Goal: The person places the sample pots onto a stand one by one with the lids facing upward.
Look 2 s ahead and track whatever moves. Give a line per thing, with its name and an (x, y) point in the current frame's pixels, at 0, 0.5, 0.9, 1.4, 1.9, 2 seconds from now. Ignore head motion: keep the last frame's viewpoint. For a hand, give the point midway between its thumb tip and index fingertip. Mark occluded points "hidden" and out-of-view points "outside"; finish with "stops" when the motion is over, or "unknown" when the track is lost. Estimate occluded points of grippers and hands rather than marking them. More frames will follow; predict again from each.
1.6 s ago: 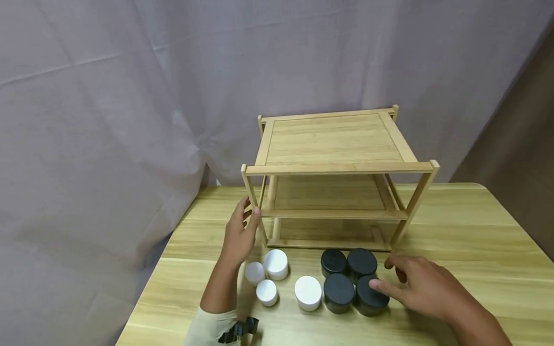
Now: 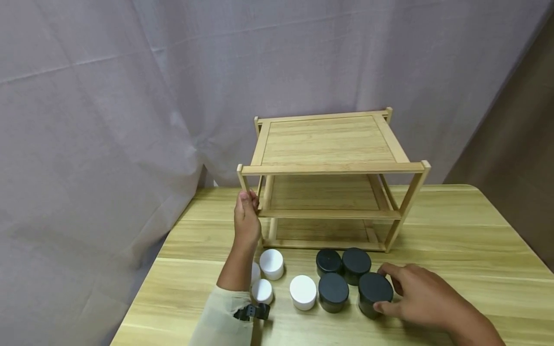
large black lidded pot: (375, 293) (379, 280) (386, 262) (383, 251) (383, 230) (382, 227)
right hand: (381, 290) (385, 277) (392, 261) (390, 247) (392, 225) (393, 220)

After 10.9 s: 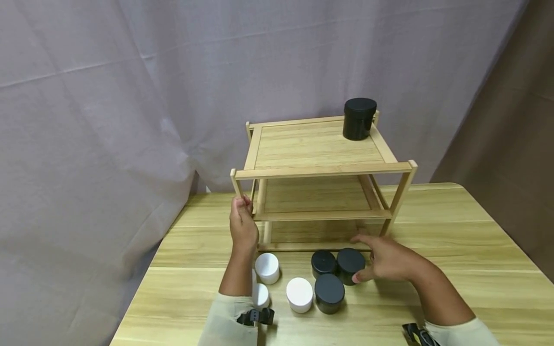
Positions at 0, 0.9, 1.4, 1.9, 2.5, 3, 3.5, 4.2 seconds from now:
large black lidded pot: (351, 266) (350, 266) (353, 265) (353, 262) (355, 256) (357, 250) (362, 240) (362, 232)
right hand: (359, 257) (358, 263) (361, 262) (358, 257) (359, 252) (360, 247) (366, 237) (370, 227)

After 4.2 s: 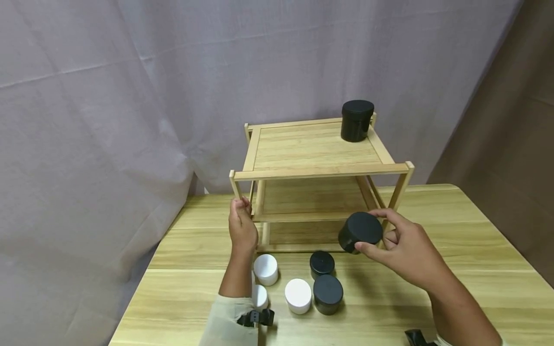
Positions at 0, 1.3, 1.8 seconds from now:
large black lidded pot: (360, 233) (358, 219) (361, 200)
right hand: (368, 228) (366, 209) (372, 190)

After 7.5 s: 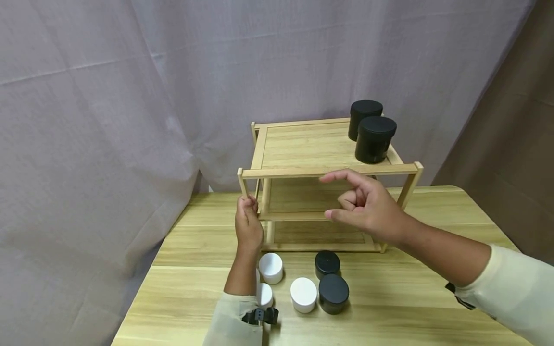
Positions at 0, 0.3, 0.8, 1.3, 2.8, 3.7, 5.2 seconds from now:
right hand: (332, 198) (330, 216) (334, 238) (339, 244) (338, 261) (336, 262) (339, 256)

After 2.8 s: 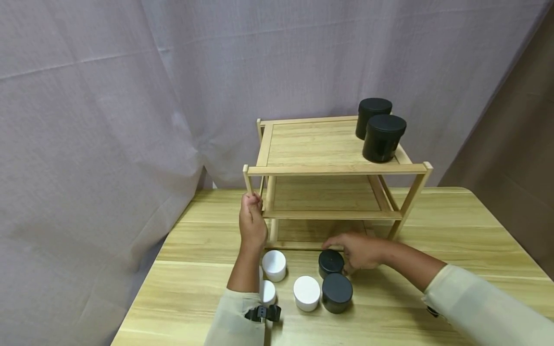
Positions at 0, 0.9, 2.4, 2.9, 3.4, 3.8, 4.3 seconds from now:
small black lidded pot: (331, 262) (331, 262) (333, 258) (336, 253) (340, 249) (344, 245) (344, 245)
right hand: (342, 261) (341, 262) (343, 256) (346, 250) (350, 246) (354, 243) (354, 242)

